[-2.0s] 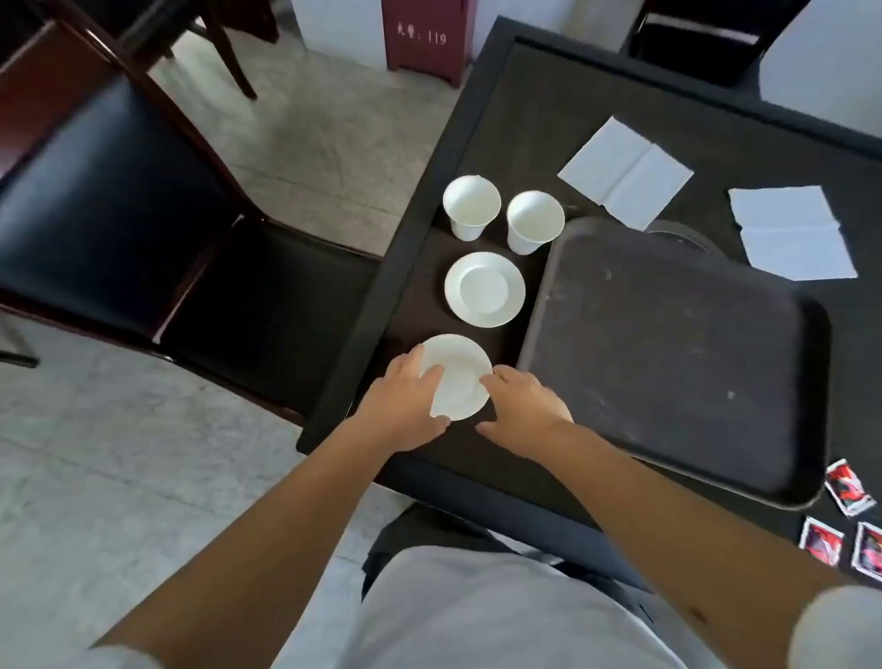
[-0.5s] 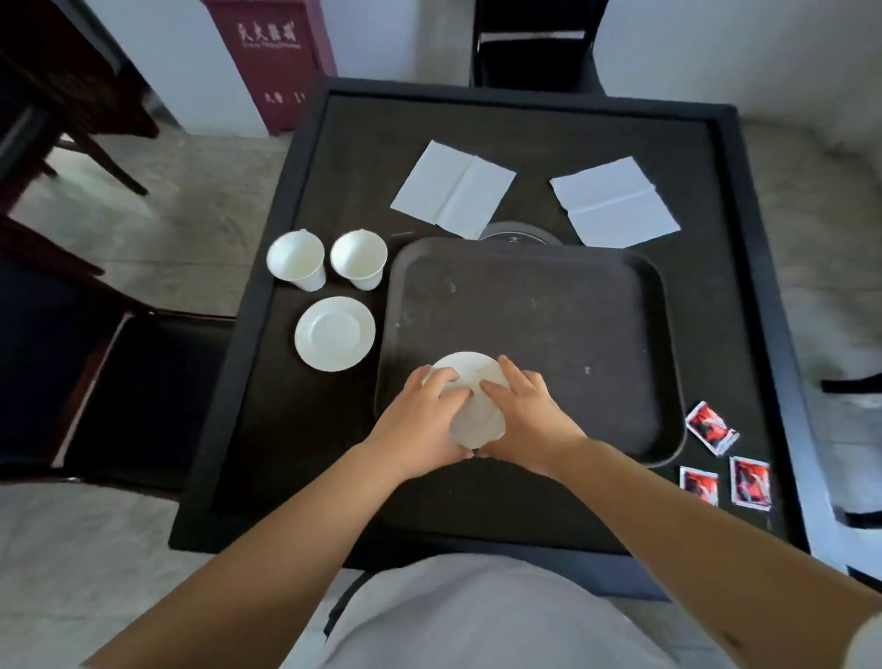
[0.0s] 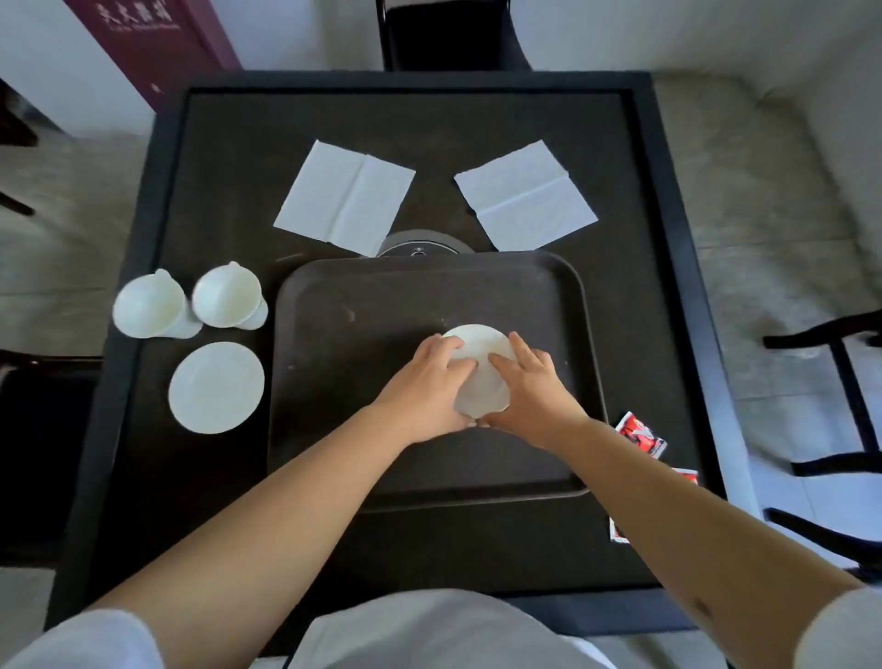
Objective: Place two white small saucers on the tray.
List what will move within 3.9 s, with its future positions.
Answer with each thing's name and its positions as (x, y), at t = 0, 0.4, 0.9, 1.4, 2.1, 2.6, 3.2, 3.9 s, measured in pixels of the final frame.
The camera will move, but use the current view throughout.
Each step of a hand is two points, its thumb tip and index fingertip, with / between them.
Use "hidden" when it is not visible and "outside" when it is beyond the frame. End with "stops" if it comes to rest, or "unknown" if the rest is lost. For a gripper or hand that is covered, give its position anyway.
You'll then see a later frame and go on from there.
small white saucer: (477, 370) (504, 325) stops
left hand: (479, 419)/(468, 361) (505, 367)/(494, 320) (496, 365)/(499, 315) (448, 424)/(430, 354) (291, 507)/(265, 431) (203, 467)/(184, 408) (217, 424)/(205, 364) (217, 434)/(207, 368)
right hand: (475, 418)/(491, 349) (502, 370)/(516, 314) (511, 366)/(525, 306) (480, 439)/(497, 356) (321, 489)/(324, 413) (220, 463)/(230, 405) (215, 434)/(235, 345) (220, 440)/(231, 351)

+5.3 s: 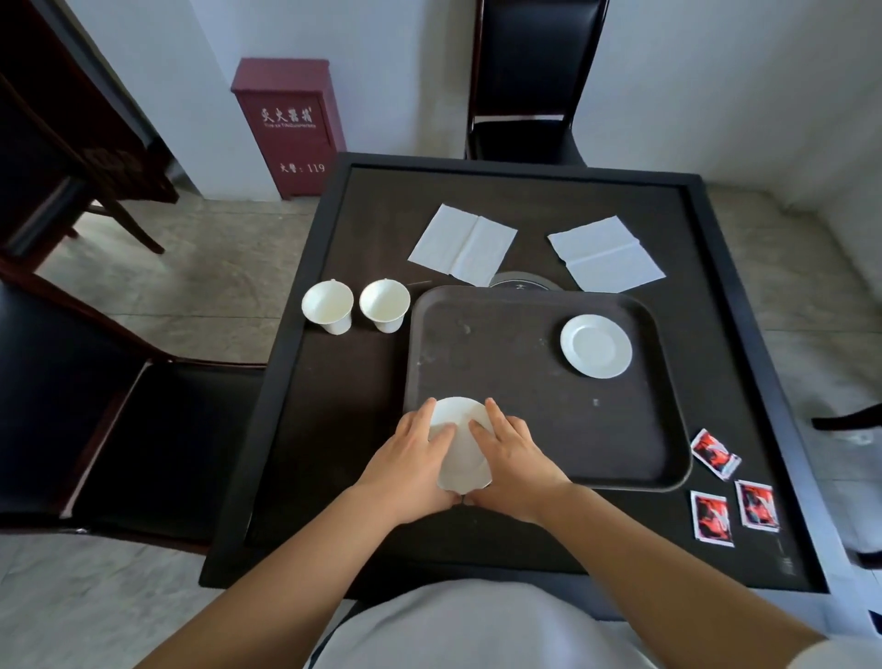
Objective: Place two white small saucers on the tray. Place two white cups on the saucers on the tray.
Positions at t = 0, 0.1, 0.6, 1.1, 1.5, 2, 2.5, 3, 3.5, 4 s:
small white saucer: (460, 443) (474, 439) (495, 381) (487, 342) stops
left hand: (462, 493)/(455, 425) (478, 489)/(468, 423) (501, 422)/(489, 367) (492, 373)/(476, 333) (488, 371)/(476, 327) (488, 375)/(474, 325) (499, 420)/(480, 363) (500, 477)/(483, 423) (483, 481)/(464, 442) (429, 454)/(410, 415)
right hand: (459, 492)/(469, 413) (473, 488)/(483, 409) (495, 422)/(503, 362) (488, 374)/(494, 334) (490, 370)/(493, 331) (491, 376)/(496, 327) (509, 426)/(522, 366) (531, 473)/(533, 427) (516, 474)/(521, 450) (470, 450)/(473, 425)

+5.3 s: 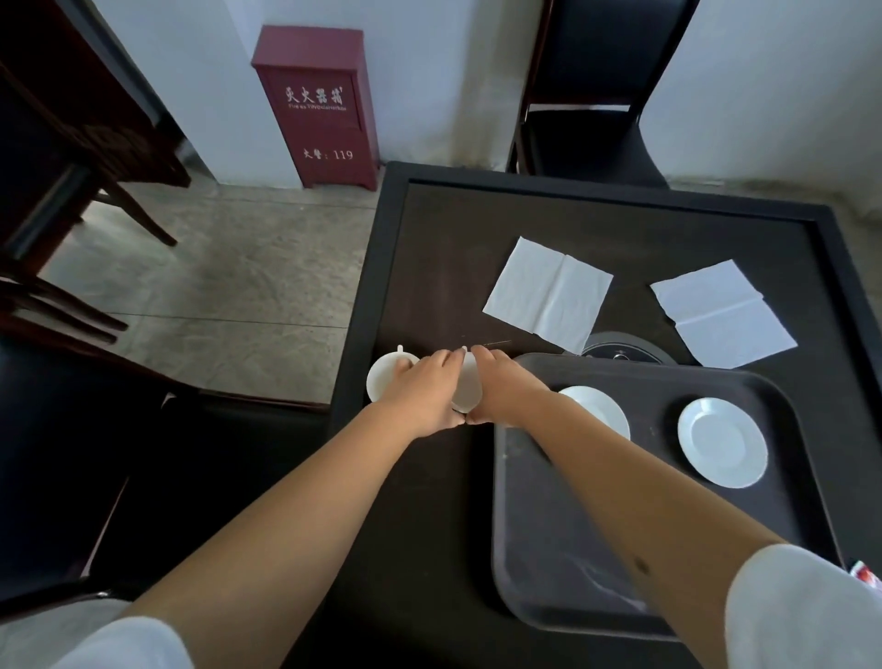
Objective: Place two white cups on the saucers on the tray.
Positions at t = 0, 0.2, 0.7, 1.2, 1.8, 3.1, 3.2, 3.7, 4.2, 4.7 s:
white cup with handle: (466, 382) (468, 384) (501, 449) (635, 549) (779, 520) (759, 442) stops
left hand: (466, 416)/(459, 345) (468, 415)/(461, 346) (502, 488)/(497, 402) (650, 603)/(625, 485) (789, 564)/(772, 472) (755, 473)/(745, 398) (756, 479)/(739, 398) (756, 559)/(721, 482) (712, 644)/(659, 564) (548, 614)/(513, 545)
right hand: (464, 421)/(472, 353) (462, 421)/(472, 348) (491, 496)/(505, 405) (638, 616)/(645, 488) (785, 573)/(790, 470) (764, 477)/(774, 405) (762, 486)/(784, 404) (771, 584)/(781, 492) (731, 629)/(715, 560) (589, 619)/(581, 561)

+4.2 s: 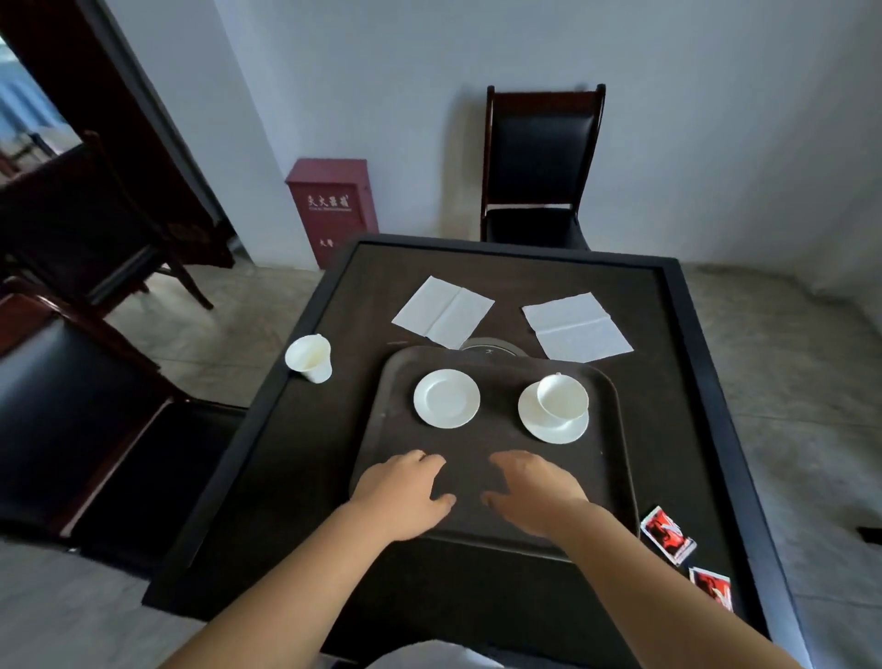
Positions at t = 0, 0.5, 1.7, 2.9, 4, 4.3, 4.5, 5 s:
white cup with handle: (309, 357) (309, 357) (314, 355) (330, 410) (443, 398) (448, 389) stops
left hand: (454, 489)/(441, 449) (347, 462)/(343, 429) (304, 374)/(315, 333) (325, 438)/(335, 374) (441, 422)/(439, 366) (446, 409)/(443, 361) stops
right hand: (480, 490)/(489, 456) (381, 477)/(394, 452) (304, 374)/(323, 338) (314, 437)/(336, 382) (431, 422)/(449, 375) (440, 407)/(456, 366) stops

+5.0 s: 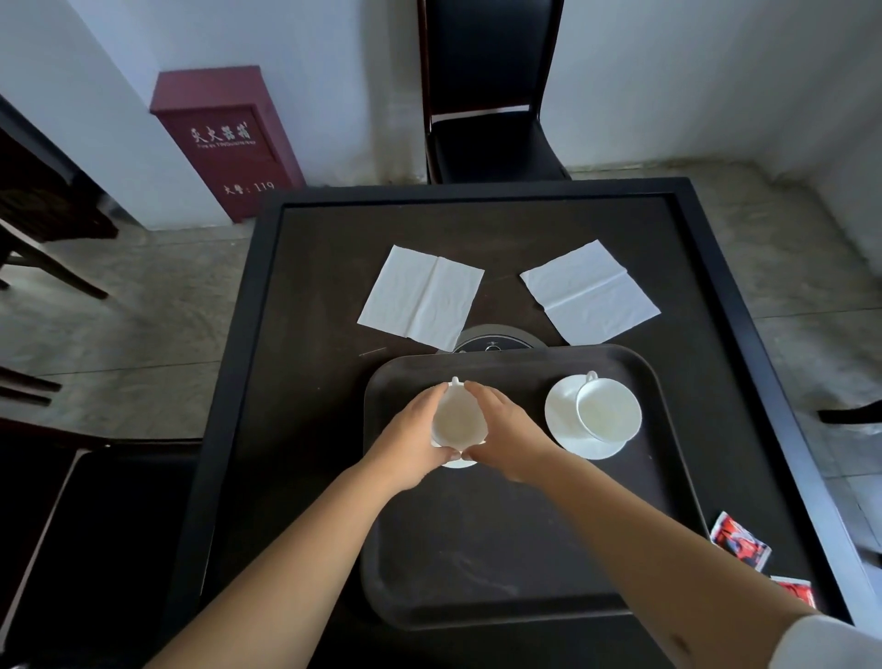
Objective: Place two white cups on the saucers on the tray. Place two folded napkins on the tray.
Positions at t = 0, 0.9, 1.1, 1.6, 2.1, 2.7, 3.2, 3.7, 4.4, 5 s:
white paper napkin: (420, 298) (420, 298) (420, 298) (420, 298) (420, 298) (420, 298) (420, 295) (436, 292) (441, 288) (444, 295)
left hand: (462, 449)/(448, 380) (453, 520)/(427, 436) (454, 559)/(423, 469) (478, 578)/(436, 486) (454, 455)/(418, 397) (425, 319)/(404, 309) (428, 319)/(401, 288) (432, 318)/(433, 281) (408, 265)/(406, 257) (410, 298)/(425, 280)
right hand: (461, 450)/(464, 380) (475, 526)/(495, 426) (472, 559)/(501, 453) (484, 588)/(502, 475) (460, 450)/(474, 379) (441, 321)/(443, 287) (445, 304)/(438, 272) (455, 307)/(471, 294) (476, 253)/(485, 246) (470, 277)/(468, 271)

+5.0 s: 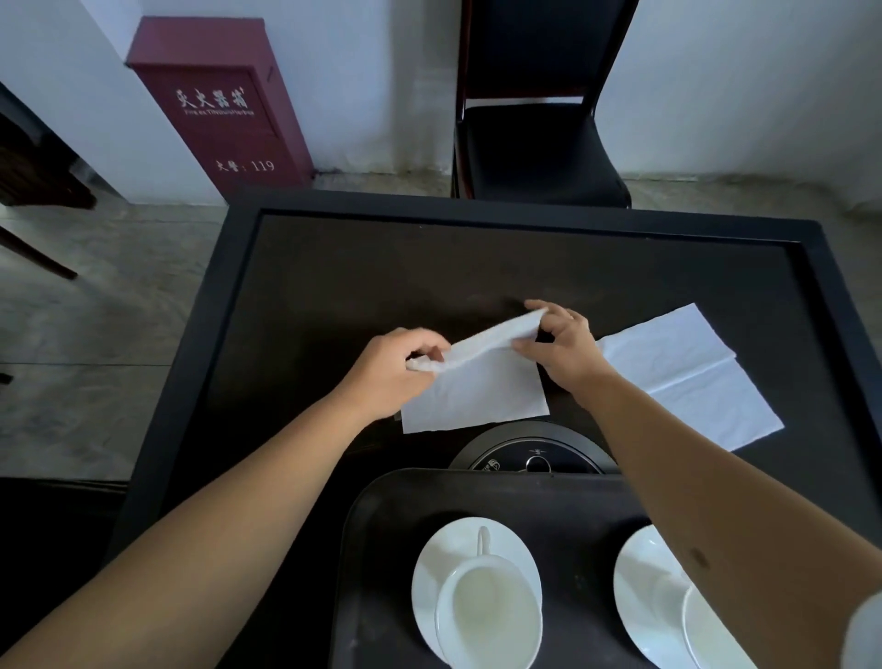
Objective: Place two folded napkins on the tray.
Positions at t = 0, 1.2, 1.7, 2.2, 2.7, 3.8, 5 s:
white paper napkin: (475, 372) (476, 412) (516, 589) outside outside stops
left hand: (425, 373)/(451, 355) (420, 405)/(420, 407) (415, 587)/(419, 570) outside outside outside outside
right hand: (513, 345)/(511, 337) (522, 395)/(528, 399) (609, 549)/(590, 521) outside outside outside outside

